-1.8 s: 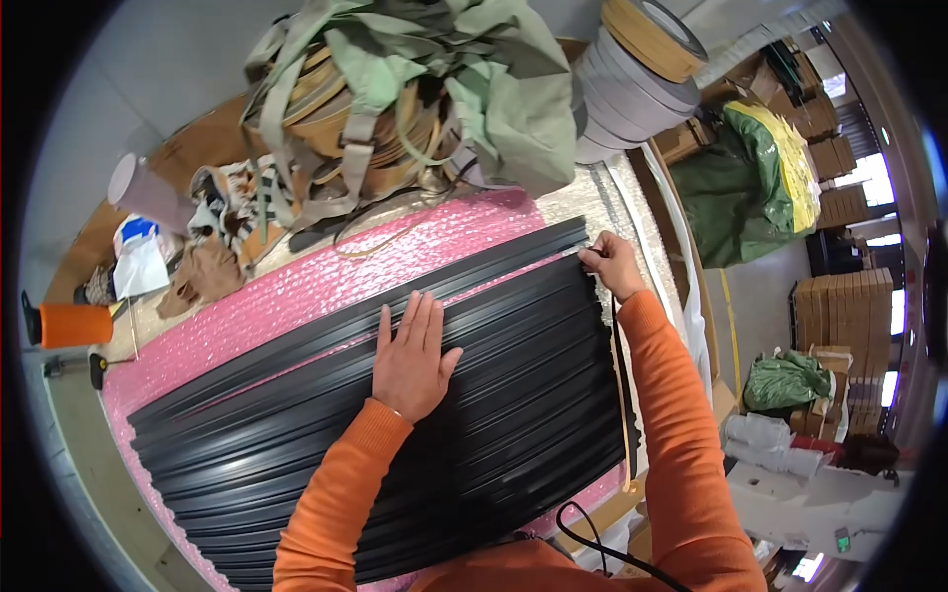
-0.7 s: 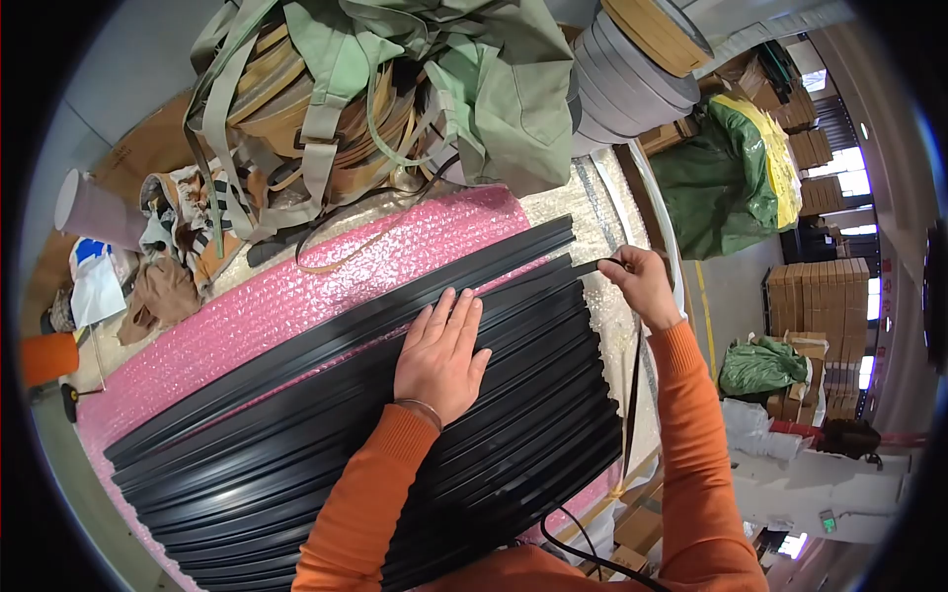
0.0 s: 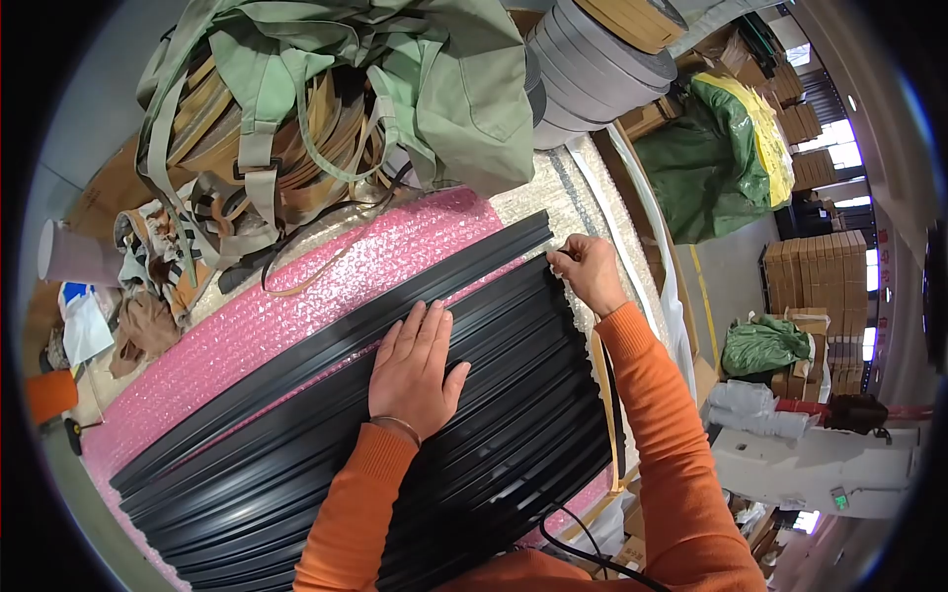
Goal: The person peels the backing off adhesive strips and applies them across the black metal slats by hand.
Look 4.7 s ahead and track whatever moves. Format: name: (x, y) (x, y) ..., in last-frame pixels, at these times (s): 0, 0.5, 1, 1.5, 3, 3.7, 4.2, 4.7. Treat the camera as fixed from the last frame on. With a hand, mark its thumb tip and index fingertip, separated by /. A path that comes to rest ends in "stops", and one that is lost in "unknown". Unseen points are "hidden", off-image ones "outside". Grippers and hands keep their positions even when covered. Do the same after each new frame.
black adhesive strip: (360, 366) (357, 365) (356, 366) (350, 369) (279, 421) hidden hidden hidden
left hand: (462, 364)/(444, 316) (464, 364)/(444, 315) (463, 365)/(445, 316) (463, 365)/(444, 319) (467, 378)/(447, 323) (154, 502)/(142, 486) outside unknown
right hand: (552, 256)/(562, 263) (553, 254)/(562, 262) (550, 254)/(561, 261) (555, 254)/(572, 248) (505, 306)/(505, 276) (719, 394)/(707, 387) unknown

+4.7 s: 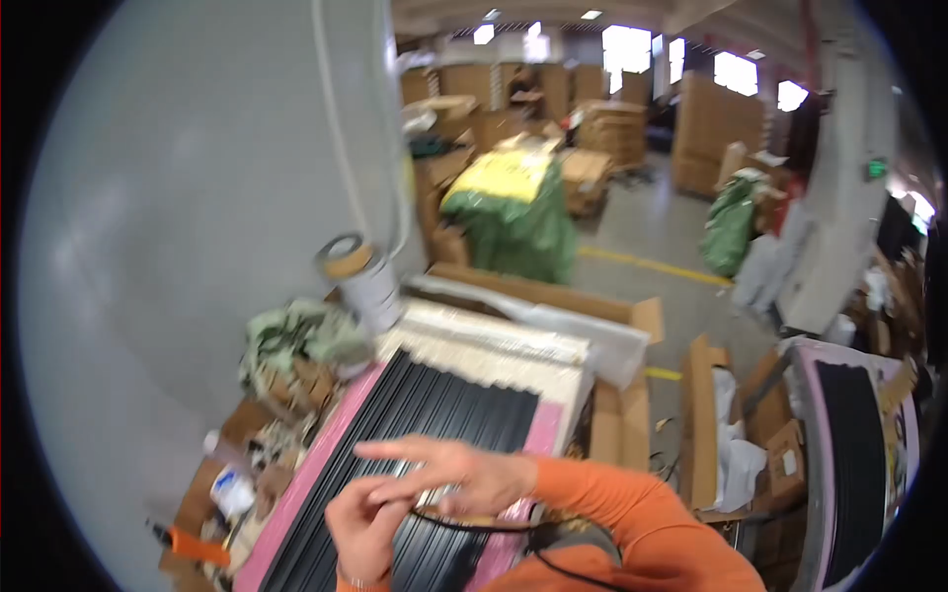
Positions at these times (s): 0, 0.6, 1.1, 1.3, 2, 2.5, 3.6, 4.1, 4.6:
black adhesive strip: (459, 525) (473, 457) (349, 515) (323, 572) (287, 523) (320, 537) (308, 555) (308, 557) (315, 550)
left hand: (402, 498)/(395, 483) (383, 446)/(382, 435) (99, 492)/(101, 485) (77, 474)/(78, 469) outside/(174, 589) outside outside outside outside
right hand: (446, 516)/(380, 490) (420, 450)/(411, 461) (615, 398)/(622, 402) (600, 376)/(603, 368) (454, 391)/(445, 381) (383, 422)/(387, 421) (355, 458)/(361, 457) (356, 458)/(361, 457) (354, 463)/(355, 463)

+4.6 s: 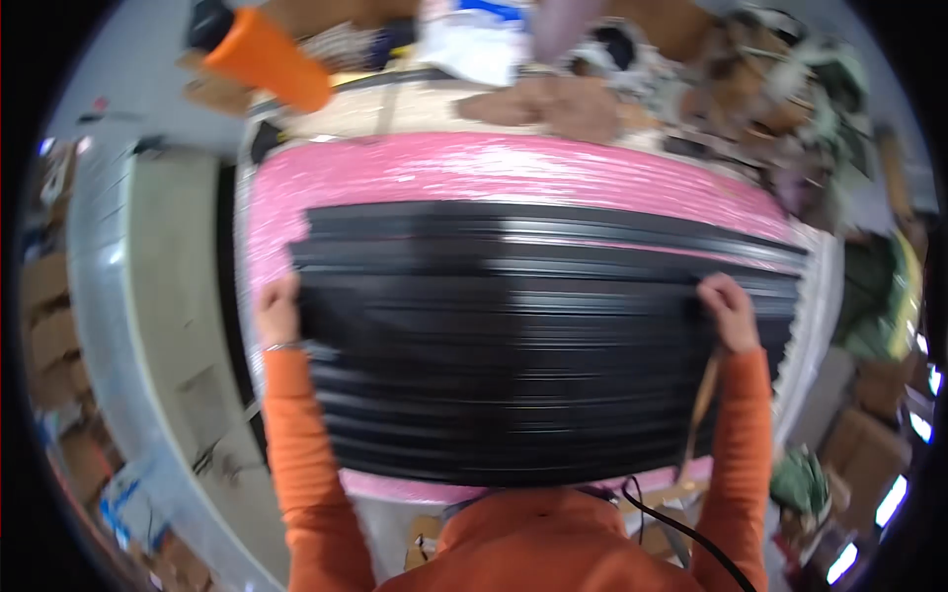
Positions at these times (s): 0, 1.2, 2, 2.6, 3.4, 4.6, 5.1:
black adhesive strip: (504, 281) (765, 423) (748, 438) (770, 430) (758, 330) (647, 303) (728, 326)
left hand: (291, 275)/(293, 282) (737, 394)/(758, 371) (761, 395)/(782, 379) (760, 388)/(777, 377) (725, 330)/(737, 330) (715, 340)/(713, 303) (711, 338)/(710, 298)
right hand: (704, 291)/(705, 295) (810, 441)/(811, 440) (731, 470)/(737, 456) (776, 453)/(776, 450) (808, 318)/(811, 318) (802, 308)/(801, 316) (876, 358)/(874, 349)

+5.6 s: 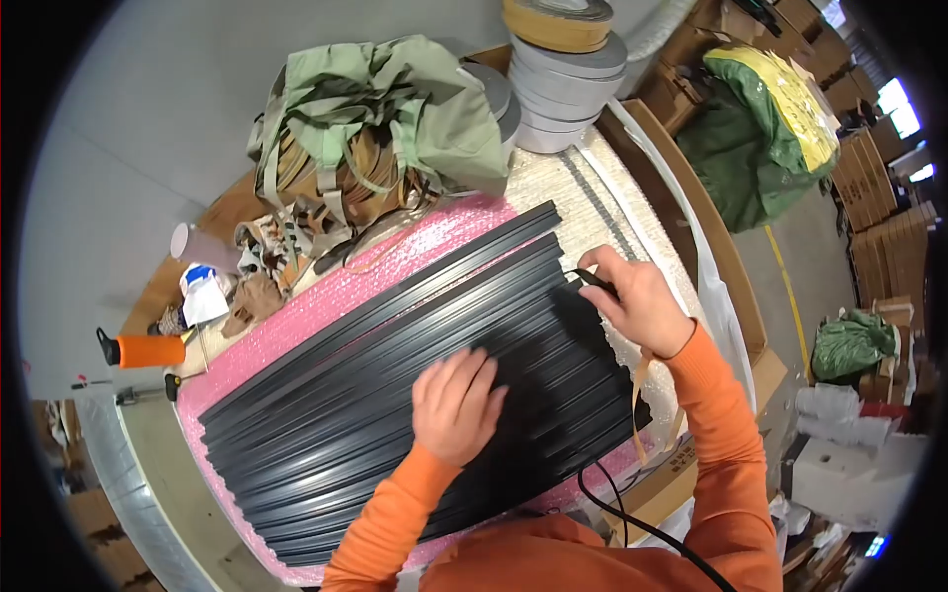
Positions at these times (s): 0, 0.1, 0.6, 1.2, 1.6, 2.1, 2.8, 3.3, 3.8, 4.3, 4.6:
black adhesive strip: (415, 363) (422, 363) (581, 305) (587, 320) (569, 321) (455, 339) (407, 351) (361, 371) (354, 377) (414, 342) (416, 341)
left hand: (495, 385)/(490, 357) (549, 335)/(545, 303) (605, 313)/(617, 301) (608, 325)/(633, 313) (606, 327)/(607, 309) (513, 375)/(506, 344) (466, 380)/(443, 347) (459, 378)/(433, 348) (456, 378)/(430, 349) (465, 377)/(441, 346) (464, 375)/(440, 345)
right hand: (590, 293)/(593, 268) (595, 298)/(600, 273) (645, 324)/(627, 322) (655, 348)/(665, 313) (664, 316)/(663, 315) (622, 244)/(629, 261) (580, 253)/(581, 260) (574, 255)/(590, 258) (597, 243)/(607, 246) (567, 260)/(582, 262) (564, 259)/(580, 261)

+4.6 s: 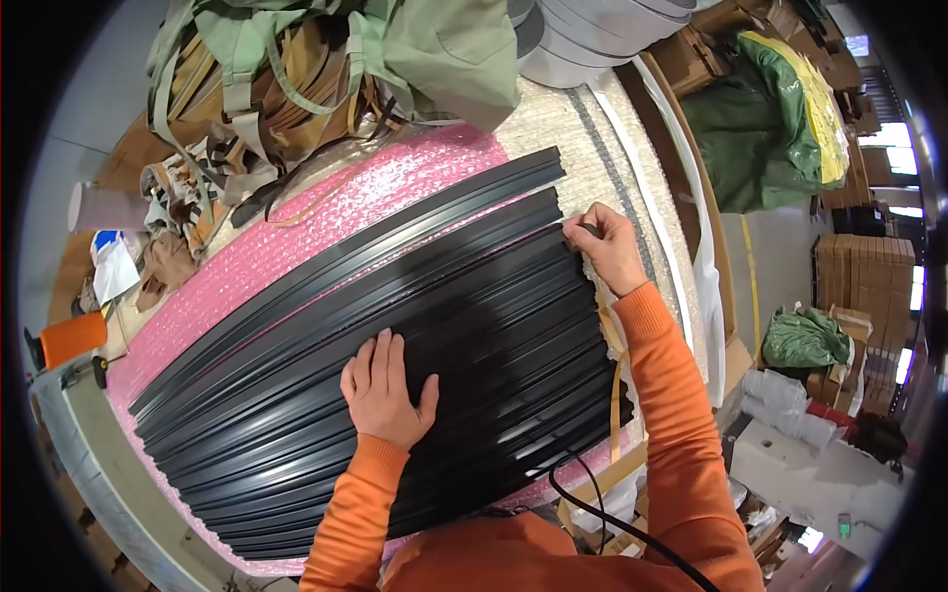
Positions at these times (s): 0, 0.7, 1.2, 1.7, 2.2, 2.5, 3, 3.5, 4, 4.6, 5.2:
black adhesive strip: (363, 329) (362, 329) (355, 332) (333, 347) (320, 343) (358, 329) (372, 312) (326, 319) (326, 319) (326, 319) hidden
black adhesive strip: hidden hidden hidden hidden hidden hidden hidden hidden hidden (629, 347) outside
left hand: (428, 377)/(396, 338) (427, 376)/(395, 338) (427, 380)/(395, 340) (435, 386)/(400, 340) (170, 450)/(153, 437) (161, 411)/(138, 395) unknown
right hand: (569, 229)/(591, 236) (566, 226)/(590, 232) (566, 226)/(587, 230) (575, 217)/(588, 216) (595, 199)/(601, 194) (568, 222)/(606, 218) (564, 232)/(572, 230) (653, 239)/(650, 234) (555, 275)/(552, 257) (640, 300)/(635, 300) unknown

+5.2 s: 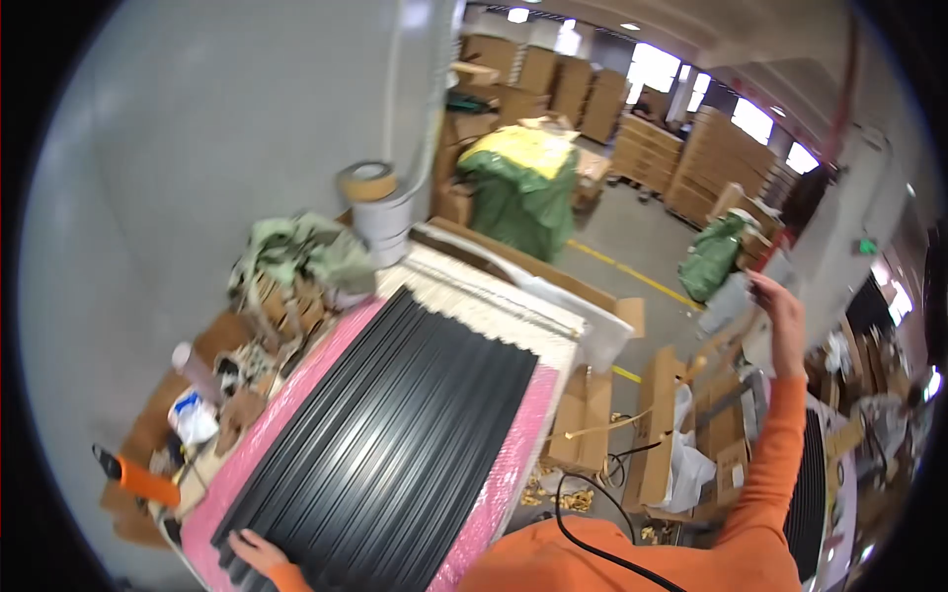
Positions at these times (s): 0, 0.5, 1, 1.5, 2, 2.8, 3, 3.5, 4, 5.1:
black adhesive strip: (674, 422) (593, 468) (619, 420) (586, 392) (518, 328) (304, 427) (360, 413) (327, 437) (345, 410) (384, 412)
left hand: (246, 531)/(234, 532) (549, 469)/(522, 442) (591, 400)/(591, 397) (556, 373)/(557, 359) (405, 329)/(412, 305) (68, 246)/(65, 241) (49, 259)/(45, 255) unknown
right hand: (775, 291)/(753, 286) (633, 489)/(578, 445) (642, 354)/(634, 302) (567, 372)/(543, 385) (577, 325)/(578, 324) (556, 338)/(553, 329) (510, 437)/(465, 409) (476, 451)/(469, 432) (502, 400)/(494, 395) (507, 347)/(507, 347)

